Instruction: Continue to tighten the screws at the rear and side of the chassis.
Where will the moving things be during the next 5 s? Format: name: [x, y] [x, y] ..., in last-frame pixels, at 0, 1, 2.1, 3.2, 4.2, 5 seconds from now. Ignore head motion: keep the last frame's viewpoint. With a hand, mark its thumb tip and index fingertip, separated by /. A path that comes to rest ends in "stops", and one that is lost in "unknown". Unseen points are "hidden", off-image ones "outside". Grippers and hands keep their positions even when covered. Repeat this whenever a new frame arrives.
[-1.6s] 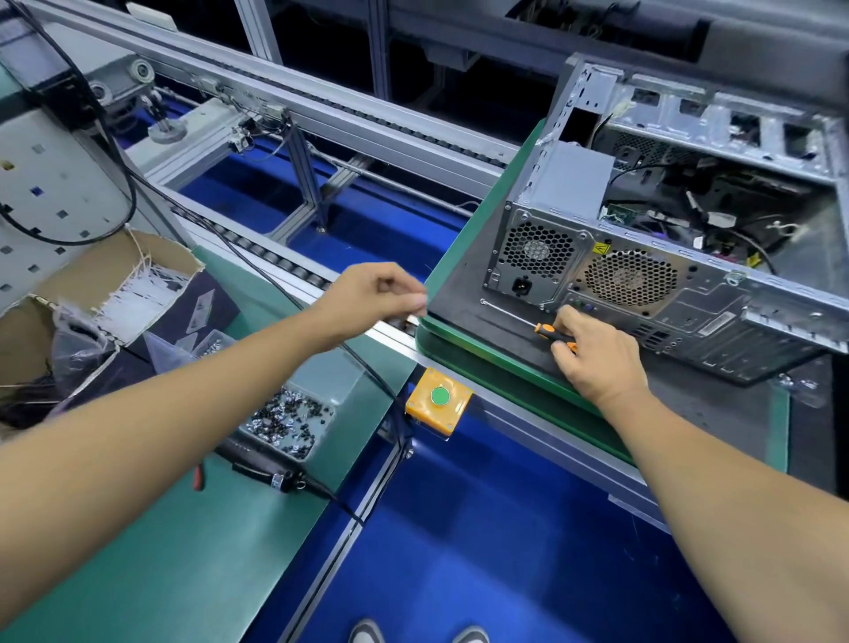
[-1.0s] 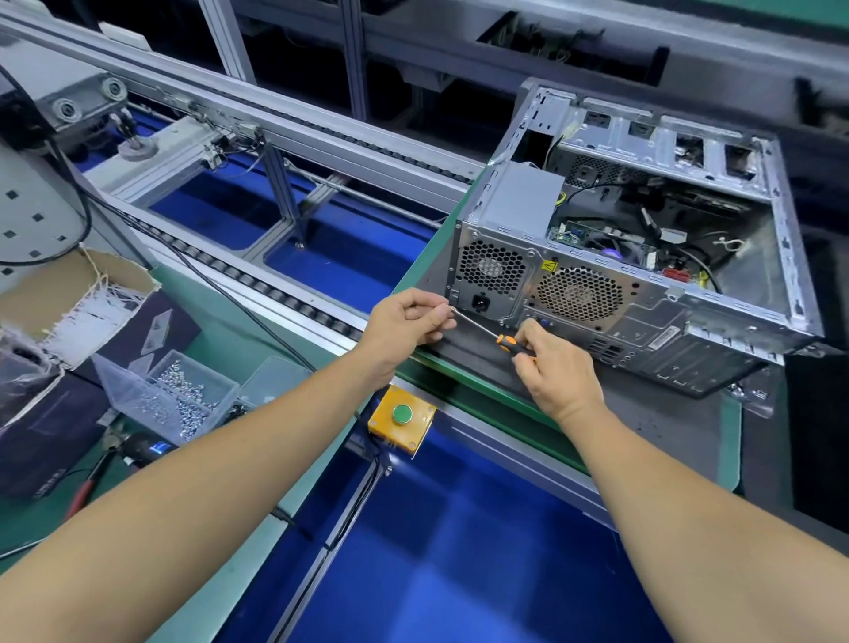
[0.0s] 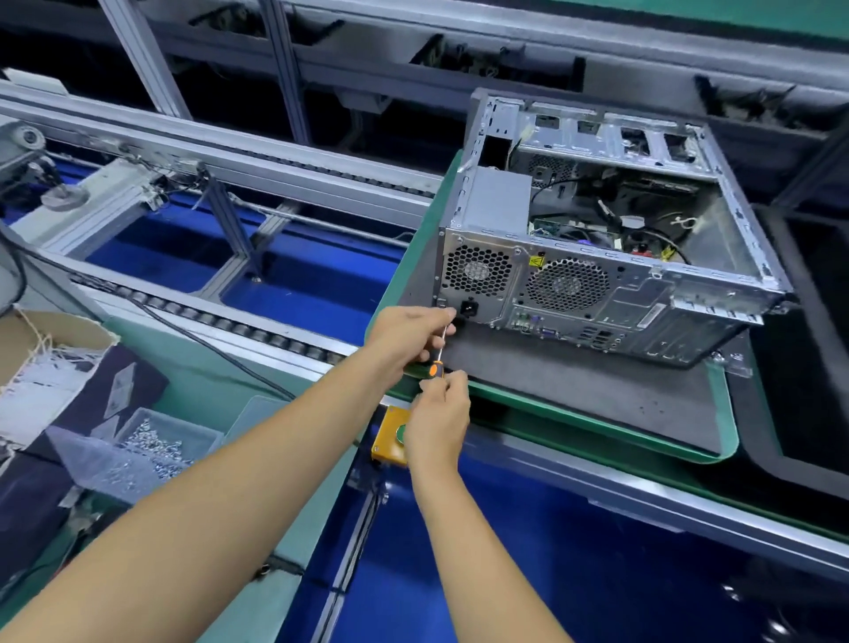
orange and black screwdriver: [436, 367] [429, 362] [421, 360] [427, 359] [433, 359] [434, 359]
left hand: [452, 312]/[451, 323] [448, 301]/[448, 321] [444, 305]/[444, 323] [443, 312]/[442, 324] [446, 316]/[443, 323] [427, 329]/[425, 318]
right hand: [436, 387]/[428, 395] [430, 382]/[420, 386] [403, 370]/[407, 372] [418, 371]/[413, 380] [429, 371]/[411, 373] [421, 373]/[414, 378]

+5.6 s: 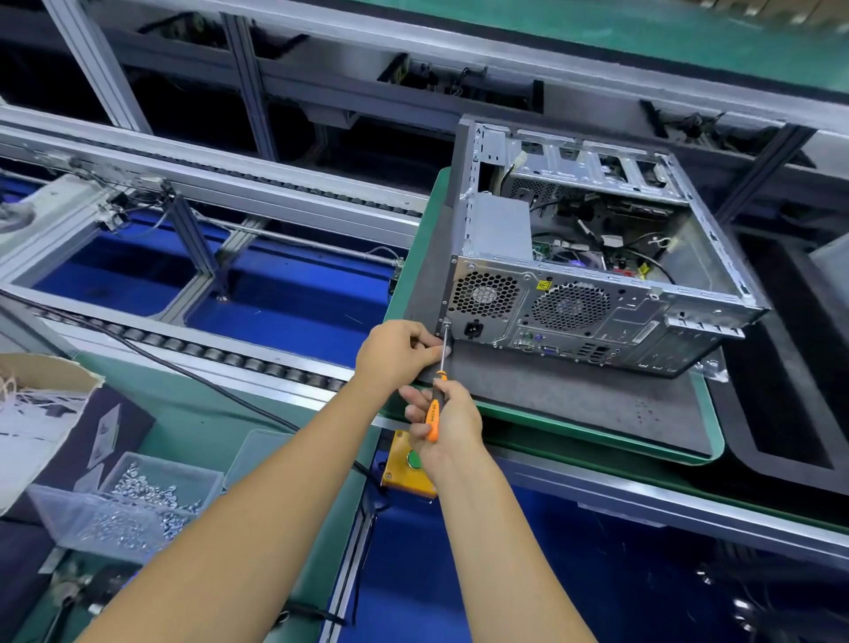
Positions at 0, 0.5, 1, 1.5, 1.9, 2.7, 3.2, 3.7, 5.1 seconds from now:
left hand: [447, 347]/[437, 354] [435, 338]/[436, 349] [450, 336]/[448, 345] [450, 330]/[450, 345] [452, 328]/[450, 344] [458, 331]/[446, 347] [451, 325]/[446, 341] [432, 358]/[432, 346] [440, 351]/[441, 350]
right hand: [427, 387]/[424, 395] [428, 390]/[423, 399] [414, 398]/[426, 405] [407, 393]/[406, 395] [412, 391]/[414, 397] [422, 408]/[434, 417] [425, 398]/[428, 409] [430, 391]/[430, 400] [430, 376]/[414, 384]

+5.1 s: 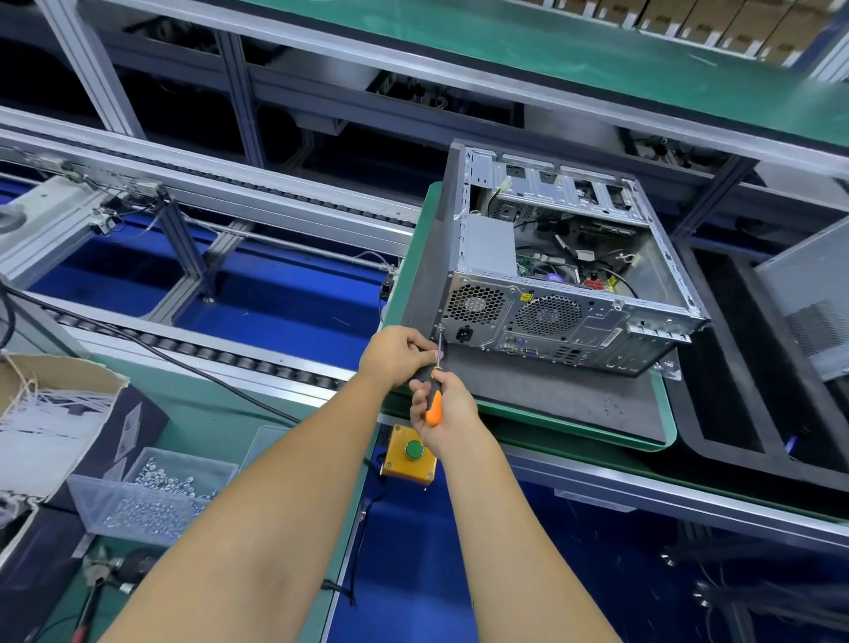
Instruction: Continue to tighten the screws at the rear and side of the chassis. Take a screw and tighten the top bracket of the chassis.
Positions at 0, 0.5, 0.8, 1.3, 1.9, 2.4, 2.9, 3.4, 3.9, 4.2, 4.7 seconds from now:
orange and black screwdriver: [436, 381] [444, 373] [445, 374] [467, 372] [646, 229] [675, 213] [715, 255] [689, 282] [683, 291] [684, 297] [675, 298]
small clear plastic screw case: [669, 367] [669, 367] [669, 367] [669, 367] [669, 367] [669, 367] [656, 359] [657, 343] [646, 328] [642, 331] [635, 320]
left hand: [435, 354]/[435, 352] [367, 390]/[355, 389] [265, 493]/[273, 479] [337, 432]/[325, 432] [576, 231]/[566, 227] [691, 251]/[662, 250] [691, 329]/[700, 305] [691, 286]/[690, 260] [681, 279]/[686, 262] [670, 275]/[683, 267] [652, 309]/[652, 304]
right hand: [427, 375]/[413, 383] [439, 370]/[416, 376] [438, 369]/[423, 376] [458, 381]/[455, 382] [656, 234]/[658, 239] [691, 222]/[688, 225] [743, 268]/[729, 252] [693, 307]/[704, 296] [681, 312]/[690, 305] [678, 325]/[690, 312] [668, 333]/[667, 313]

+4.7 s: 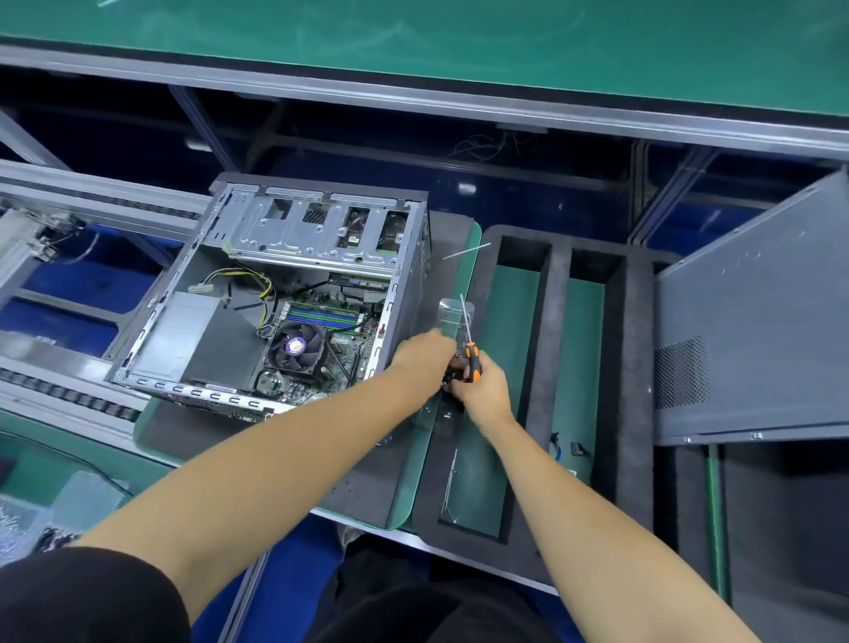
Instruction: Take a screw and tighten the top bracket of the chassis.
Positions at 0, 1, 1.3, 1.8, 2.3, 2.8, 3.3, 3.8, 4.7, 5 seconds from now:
orange and black screwdriver: [471, 347] [469, 358] [464, 362] [466, 365] stops
small clear plastic screw case: [452, 361] [453, 375] [446, 380] [443, 383] [445, 385] [446, 384] [444, 384] [444, 385] [441, 388] [437, 388]
left hand: [424, 369]/[437, 358] [439, 370]/[447, 378] [446, 390]/[446, 399] [428, 393]/[435, 379] [438, 389]/[443, 394] [435, 379]/[442, 386] [432, 391]/[432, 392] [441, 400]/[441, 402] [428, 395]/[434, 401] [426, 419]/[428, 416]
right hand: [453, 391]/[452, 369] [457, 399]/[455, 377] [458, 401]/[450, 380] [450, 407]/[450, 381] [455, 407]/[450, 385] [453, 406]/[449, 386] [454, 409]/[449, 385] stops

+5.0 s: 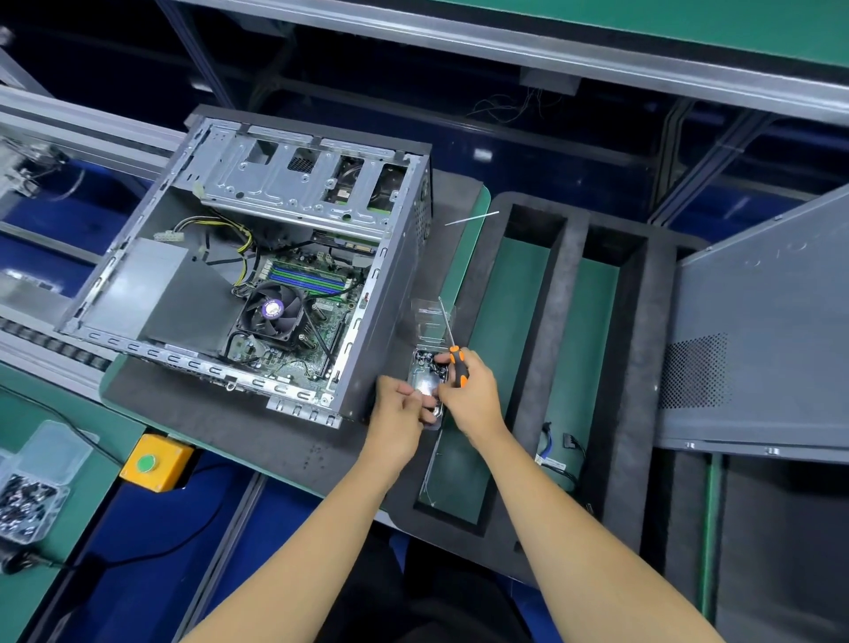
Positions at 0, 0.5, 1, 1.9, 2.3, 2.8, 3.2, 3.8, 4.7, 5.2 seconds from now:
left hand: [410, 398]/[412, 395] [427, 373]/[428, 362] [423, 368]/[424, 368] [425, 374]/[419, 382] [407, 359]/[425, 375] [421, 395]/[417, 386] [433, 364]/[430, 365] [412, 354]/[418, 367] [421, 369]/[415, 357] [419, 366]/[413, 363]

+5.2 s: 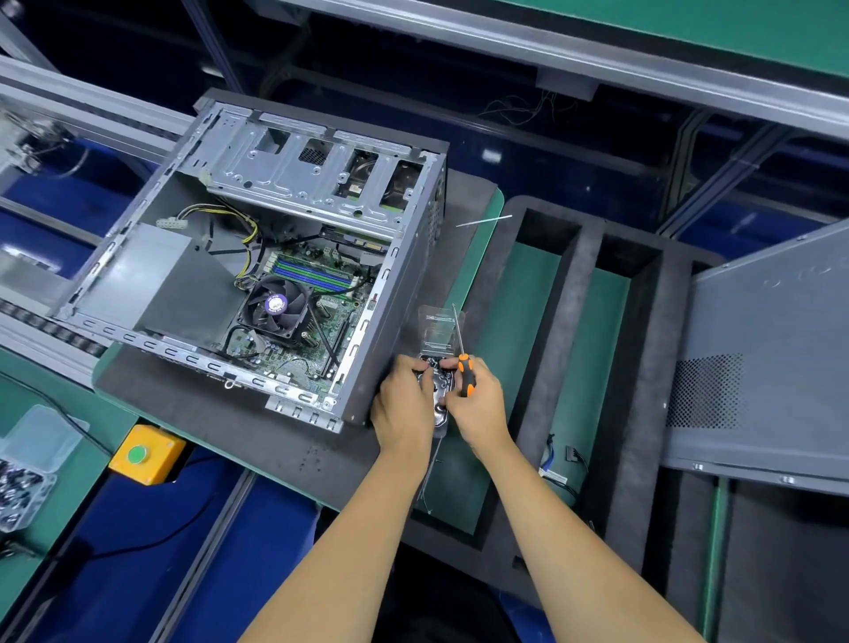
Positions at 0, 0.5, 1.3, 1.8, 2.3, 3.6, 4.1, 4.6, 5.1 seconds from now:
orange and black screwdriver: [463, 358] [462, 359] [476, 332] [398, 224] [361, 150] [370, 146] [387, 159] [398, 165] [400, 164]
small clear plastic screw case: [439, 370] [438, 370] [432, 395] stops
left hand: [423, 370]/[417, 367] [425, 361]/[417, 372] [432, 316]/[444, 320] [309, 182]/[314, 188] [302, 133]/[305, 141] [318, 144]/[330, 124] [292, 152]/[316, 151] [302, 177]/[329, 150] [316, 167]/[337, 158]
right hand: [454, 405]/[443, 368] [455, 403]/[441, 370] [472, 365]/[469, 364] [415, 251]/[414, 241] [392, 167]/[378, 156] [398, 163]/[391, 156] [416, 176]/[405, 167] [422, 182]/[418, 180] [424, 180]/[421, 176]

